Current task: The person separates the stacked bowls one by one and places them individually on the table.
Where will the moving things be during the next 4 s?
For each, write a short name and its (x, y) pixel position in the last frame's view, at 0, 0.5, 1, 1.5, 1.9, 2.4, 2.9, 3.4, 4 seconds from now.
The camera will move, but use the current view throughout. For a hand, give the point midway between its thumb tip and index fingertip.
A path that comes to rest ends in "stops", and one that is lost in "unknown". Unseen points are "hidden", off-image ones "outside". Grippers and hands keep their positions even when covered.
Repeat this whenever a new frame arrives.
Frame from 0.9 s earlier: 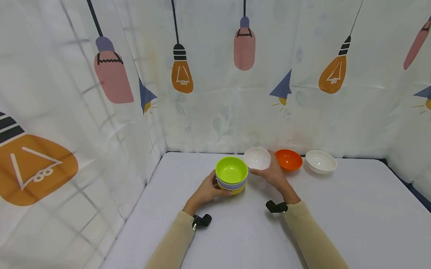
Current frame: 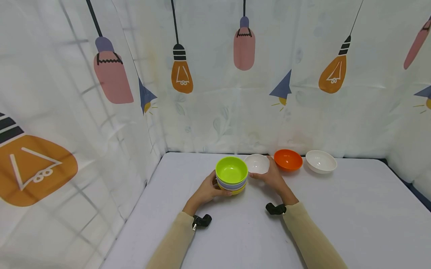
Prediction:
right hand: (251, 166) (253, 165) (252, 163) (251, 161) (252, 160) (253, 160) (252, 160) (253, 164) (258, 171)

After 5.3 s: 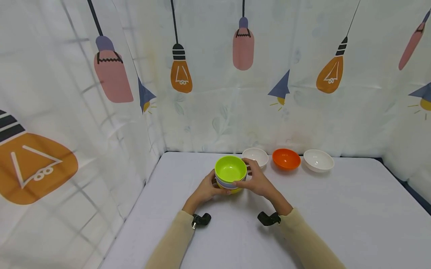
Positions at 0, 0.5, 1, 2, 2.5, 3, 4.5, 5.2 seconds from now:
lime green bowl: (231, 169) (231, 169) (230, 170) (231, 169) (231, 169) (231, 167) (249, 154) (271, 168)
right hand: (230, 172) (227, 172) (227, 171) (227, 171) (226, 171) (227, 169) (245, 157) (267, 170)

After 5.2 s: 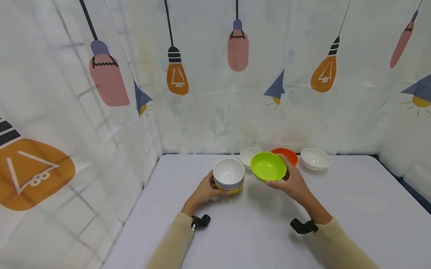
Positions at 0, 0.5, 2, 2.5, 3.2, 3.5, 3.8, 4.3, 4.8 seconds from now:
lime green bowl: (268, 167) (287, 178) (312, 183) (318, 184) (325, 184) (328, 184) (331, 184) stops
right hand: (264, 169) (284, 180) (311, 184) (318, 186) (326, 188) (329, 187) (331, 187) (334, 187) (335, 186)

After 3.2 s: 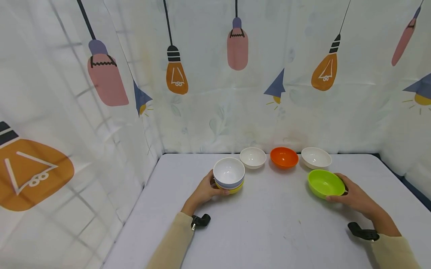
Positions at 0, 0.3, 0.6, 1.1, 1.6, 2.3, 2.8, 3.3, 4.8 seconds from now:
right hand: (327, 187) (329, 186) (332, 186) (335, 186) (335, 185) (336, 179) (314, 171) (261, 178) (224, 171)

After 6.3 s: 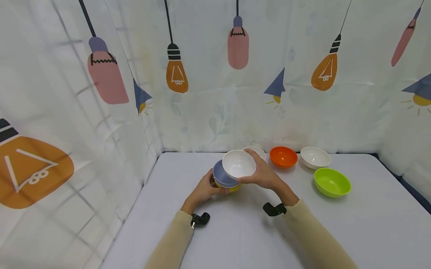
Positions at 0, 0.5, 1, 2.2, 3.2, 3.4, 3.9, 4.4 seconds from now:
white bowl: (239, 164) (251, 168) (263, 174) (275, 177) (285, 178) (286, 179) stops
right hand: (233, 165) (246, 170) (258, 175) (271, 178) (282, 179) (282, 180) (284, 181) (286, 181)

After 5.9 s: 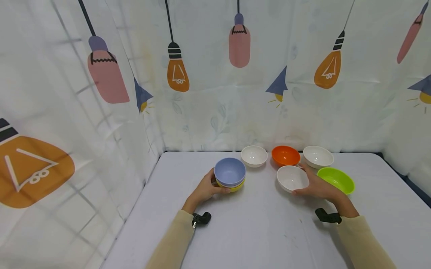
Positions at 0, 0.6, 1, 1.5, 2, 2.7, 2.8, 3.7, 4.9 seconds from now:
blue bowl: (230, 172) (230, 172) (230, 172) (230, 172) (230, 172) (230, 172) (230, 172) (239, 162) (260, 169)
right hand: (290, 179) (290, 172) (274, 175) (244, 178) (232, 173) (227, 172) (226, 173) (235, 165) (257, 171)

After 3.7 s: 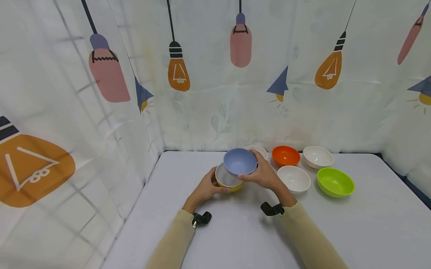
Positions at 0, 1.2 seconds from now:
blue bowl: (240, 162) (260, 169)
right hand: (236, 164) (258, 171)

